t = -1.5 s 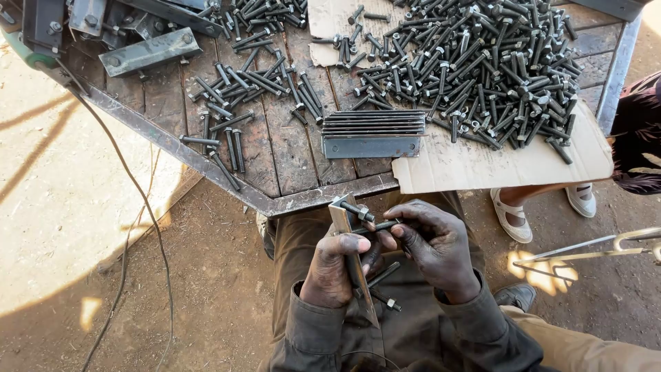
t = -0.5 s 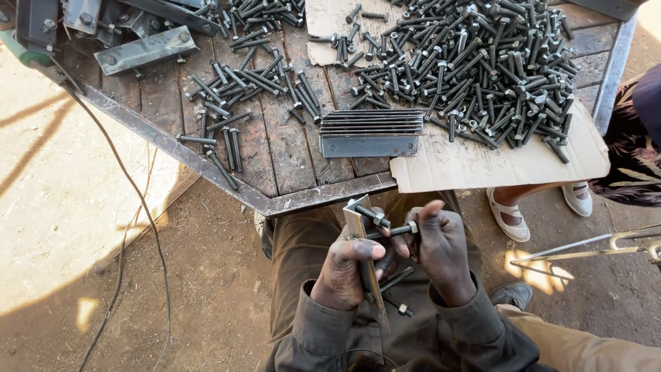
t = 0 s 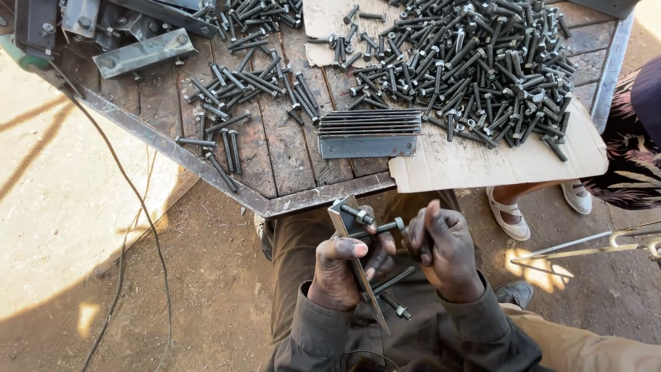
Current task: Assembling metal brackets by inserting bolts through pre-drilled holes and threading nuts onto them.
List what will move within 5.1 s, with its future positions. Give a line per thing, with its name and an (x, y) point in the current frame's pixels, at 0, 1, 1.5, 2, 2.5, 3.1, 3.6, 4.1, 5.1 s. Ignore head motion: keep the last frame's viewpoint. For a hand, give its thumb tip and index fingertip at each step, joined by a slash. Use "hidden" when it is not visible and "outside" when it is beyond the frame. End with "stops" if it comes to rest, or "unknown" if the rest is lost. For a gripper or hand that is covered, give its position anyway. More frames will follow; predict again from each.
metal angle bracket with bolts: (358, 263) (347, 244) (358, 232) (359, 231) (363, 234) (364, 233) (365, 237) (362, 236) (335, 178)
hex nut: (399, 223) (355, 193) (369, 190) (374, 186) (388, 191) (389, 188) (391, 194) (386, 189) hidden
hex nut: hidden hidden (419, 215) (407, 219) (404, 234) (406, 233) (404, 240) (400, 238) hidden
left hand: (363, 254)/(374, 231) (342, 205)/(351, 190) (372, 234)/(359, 212) (380, 232)/(362, 214) (391, 244)/(373, 213) (396, 245)/(376, 209) (396, 248)/(372, 218) (396, 245)/(369, 216) (281, 215)/(299, 211)
right hand: (437, 200)/(409, 241) (384, 240)/(382, 247) (424, 201)/(416, 185) (402, 222)/(401, 210) (402, 227)/(400, 241) (434, 221)/(404, 232) (434, 211)/(414, 239) (424, 216)/(402, 231) (337, 170)/(328, 169)

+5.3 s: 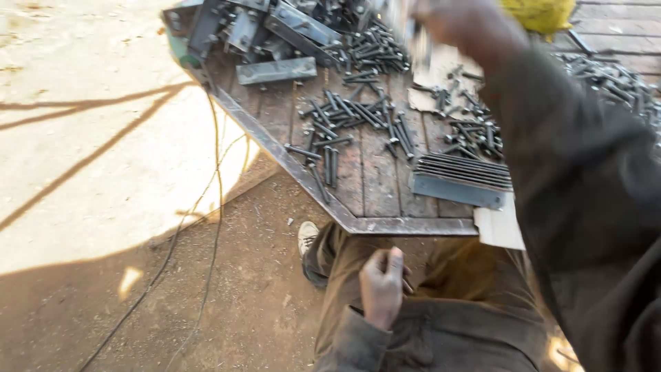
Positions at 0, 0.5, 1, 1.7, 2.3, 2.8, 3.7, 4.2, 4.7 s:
drilled metal angle bracket: (458, 190) (458, 190) (458, 190) (443, 191) (444, 281) (436, 282) (436, 295) (433, 286) (416, 276)
hex bolt: hidden hidden hidden hidden hidden (529, 193) (454, 239) (426, 238) (402, 229)
hex bolt: hidden hidden hidden hidden hidden hidden hidden (485, 260) (482, 304)
left hand: (396, 249)/(401, 268) (393, 252)/(394, 256) (400, 251)/(400, 254) (414, 248)/(416, 254) (423, 257)/(432, 258) (417, 256)/(426, 254) (420, 260)/(437, 269) (406, 248)/(417, 266) (390, 252)/(402, 252)
right hand: (417, 16)/(417, 27) (414, 16)/(413, 29) (455, 151)/(456, 147) (447, 204)/(454, 204) (505, 185)/(526, 166) (530, 202)/(531, 182) (460, 262)/(456, 239) (499, 264)/(489, 253) (488, 309)/(483, 298)

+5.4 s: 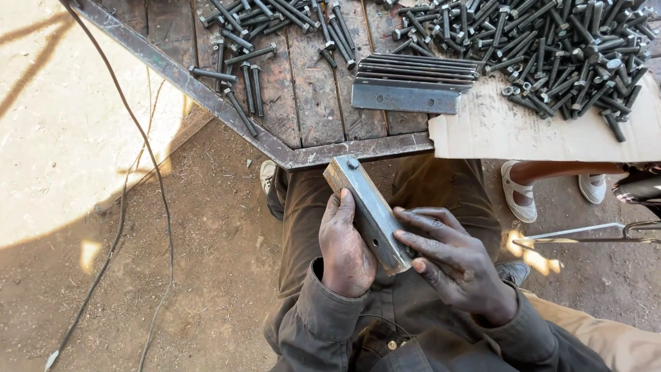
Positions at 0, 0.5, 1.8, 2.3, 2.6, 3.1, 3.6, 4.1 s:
drilled metal angle bracket: (369, 215) (375, 212) (388, 222) (379, 216) (371, 212) (388, 223) (378, 223) (385, 225)
hex bolt: (352, 163) (362, 160) hidden hidden hidden (373, 171) (363, 172) (371, 173)
hex bolt: (401, 244) (416, 247) hidden (422, 245) (425, 249) (430, 256) (420, 255) (424, 258)
hex bolt: hidden hidden hidden (402, 232) (401, 240) (401, 249) (393, 249) (398, 251)
left hand: (343, 193)/(356, 190) (363, 196)/(368, 188) (379, 203)/(366, 183) (368, 201)/(357, 183) (367, 204)/(355, 187) (376, 207)/(366, 189) (367, 208)/(359, 191) (375, 210)/(365, 190)
right hand: (416, 265)/(395, 232) (348, 57)/(348, 47) (375, 184)/(339, 186) (400, 229)/(397, 209) (396, 272)/(380, 234) (496, 96)/(511, 83) (497, 97)/(512, 95) (495, 99)/(499, 96)

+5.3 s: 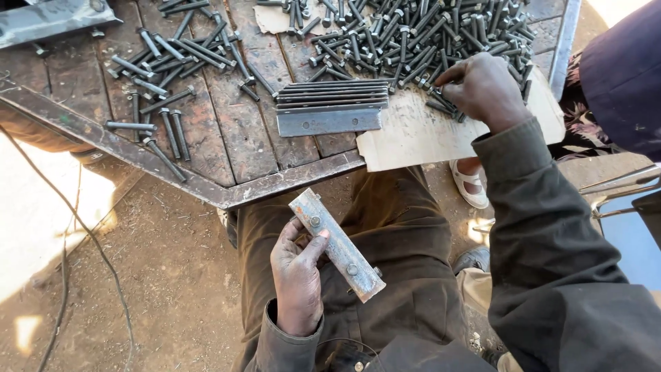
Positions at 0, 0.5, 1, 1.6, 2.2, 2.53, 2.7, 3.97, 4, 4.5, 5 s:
drilled metal angle bracket: (337, 245) (325, 244) (330, 242) (332, 240) (321, 266) (330, 269) (331, 270) (326, 276) stops
hex bolt: (317, 196) (303, 197) (310, 195) (313, 193) (302, 211) (312, 214) (311, 216) (305, 217) (305, 218) (300, 219) (307, 218)
hex bolt: (377, 272) (365, 268) (371, 268) (371, 265) (345, 319) (355, 323) (357, 325) (344, 337) stops
hex bolt: (315, 221) (302, 221) (308, 219) (310, 217) (333, 226) (342, 226) (344, 230) (345, 242) stops
hex bolt: (351, 270) (341, 267) (346, 265) (347, 263) (357, 278) (366, 281) (368, 282) (368, 293) stops
hex nut: hidden hidden hidden hidden (362, 210) (353, 224) (356, 225) (362, 240) (362, 240) (356, 242) (355, 243)
left hand: (325, 232)/(316, 215) (312, 230)/(303, 214) (318, 229)/(308, 212) (320, 227)/(311, 210) (282, 209)/(310, 215) (294, 215)/(319, 212) (292, 220)/(317, 214) (296, 217)/(316, 253) (297, 218)/(317, 253) (293, 224)/(314, 253) (296, 218)/(315, 252)
right hand: (442, 91)/(435, 90) (439, 103)/(435, 95) (467, 62)/(455, 69) (427, 81)/(433, 78) (365, 213)/(358, 203) (353, 230)/(351, 219) (357, 229)/(351, 220) (377, 230)/(362, 239) (378, 227)/(365, 242) (392, 218)/(373, 245) (381, 243)/(358, 242)

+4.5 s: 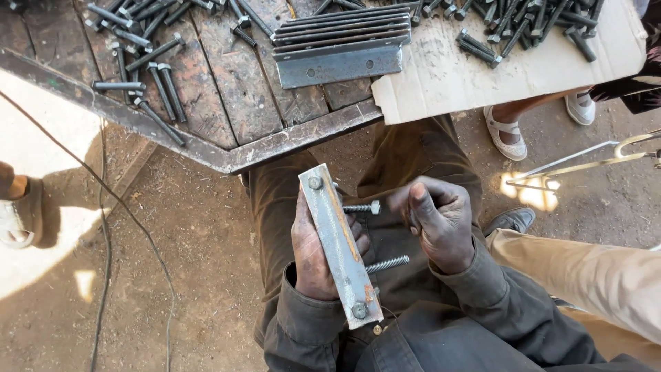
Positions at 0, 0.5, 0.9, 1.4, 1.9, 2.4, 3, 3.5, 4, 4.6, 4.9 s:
drilled metal angle bracket: (340, 246) (345, 245) (346, 240) (342, 214) (331, 217) (328, 219) (334, 219) (332, 222) (334, 221) (335, 222) (328, 216)
hex bolt: (315, 183) (322, 182) (320, 179) (313, 165) (292, 173) (291, 174) (300, 169) (299, 171) (300, 169) (302, 171) (293, 169)
hex bolt: (359, 310) (364, 309) (368, 301) (378, 238) (365, 257) (363, 260) (363, 265) (359, 271) (362, 272) (365, 273) (359, 267)
hex bolt: (358, 209) (361, 209) (359, 205) (306, 194) (332, 184) (332, 185) (343, 184) (341, 186) (343, 185) (344, 187) (334, 180)
hex bolt: (386, 265) (391, 265) (392, 256) (342, 240) (376, 224) (377, 225) (383, 232) (379, 238) (380, 238) (381, 240) (374, 230)
hex nut: (375, 208) (374, 209) (368, 204) (353, 192) (339, 180) (338, 180) (349, 181) (348, 183) (351, 181) (352, 184) (343, 175)
hex nut: hidden hidden hidden hidden (392, 213) (393, 218) (398, 225) (394, 231) (394, 233) (394, 235) (385, 223)
left hand: (308, 188)/(331, 219) (310, 182)/(332, 217) (309, 179)/(333, 217) (326, 187)/(327, 185) (327, 182)/(323, 196) (327, 182)/(321, 199) (337, 180)/(330, 194) (333, 185)/(326, 199) (335, 185)/(329, 200) (336, 185)/(329, 200) (335, 188)/(321, 183)
right hand: (417, 181)/(395, 210) (403, 210)/(378, 208) (399, 199)/(375, 199) (408, 192)/(389, 185) (391, 208)/(378, 195) (386, 221)/(379, 208) (428, 212)/(394, 218) (428, 204)/(411, 245) (419, 214)/(392, 221) (424, 200)/(402, 227) (355, 284)/(356, 254)

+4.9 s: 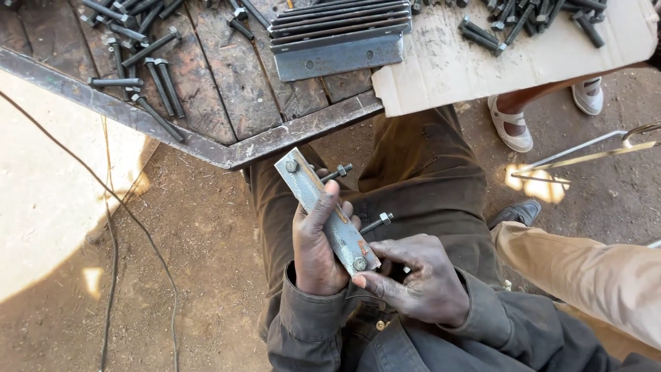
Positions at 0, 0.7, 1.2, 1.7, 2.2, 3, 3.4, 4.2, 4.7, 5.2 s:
drilled metal angle bracket: (327, 212) (342, 214) (365, 226) (369, 232) (369, 231) (374, 231) (380, 232) (378, 232) (372, 234) (371, 235)
hex bolt: (291, 165) (327, 165) (372, 166) (381, 172) (380, 173) (385, 174) (392, 177) (389, 175) (385, 173) (380, 176)
hex bolt: (359, 263) (362, 258) (371, 283) (370, 295) (371, 293) (379, 294) (384, 296) (381, 296) (371, 298) (367, 301)
hex bolt: (333, 176) (328, 168) (366, 174) (374, 180) (373, 181) (378, 180) (390, 184) (382, 180) (375, 183) (369, 187)
hex bolt: (374, 225) (361, 225) (362, 243) (363, 250) (364, 250) (374, 253) (382, 258) (375, 253) (366, 253) (363, 255)
hex nut: (342, 170) (323, 154) (361, 156) (367, 162) (368, 162) (377, 165) (394, 170) (379, 164) (363, 165) (354, 176)
hex nut: (385, 218) (370, 212) (351, 227) (352, 236) (356, 237) (371, 243) (385, 248) (368, 240) (354, 239) (349, 242)
hex nut: hidden (428, 175) (404, 165) (401, 170) (400, 172) (405, 175) (414, 177) (409, 175) (404, 174) (399, 176)
left hand: (334, 184)/(320, 179) (341, 189)/(288, 162) (370, 208)/(347, 154) (374, 220)/(361, 158) (374, 220)/(364, 157) (381, 221)/(365, 158) (387, 223)/(372, 157) (384, 222)/(369, 159) (378, 221)/(367, 159) (378, 224)/(379, 171)
right hand: (356, 280)/(356, 250) (428, 174)/(408, 168) (396, 168)/(398, 150) (400, 166)/(404, 167) (401, 166)/(396, 159) (403, 175)/(398, 159) (421, 163)/(402, 177) (438, 161)/(417, 157) (435, 171)/(407, 166) (445, 157)/(418, 193)

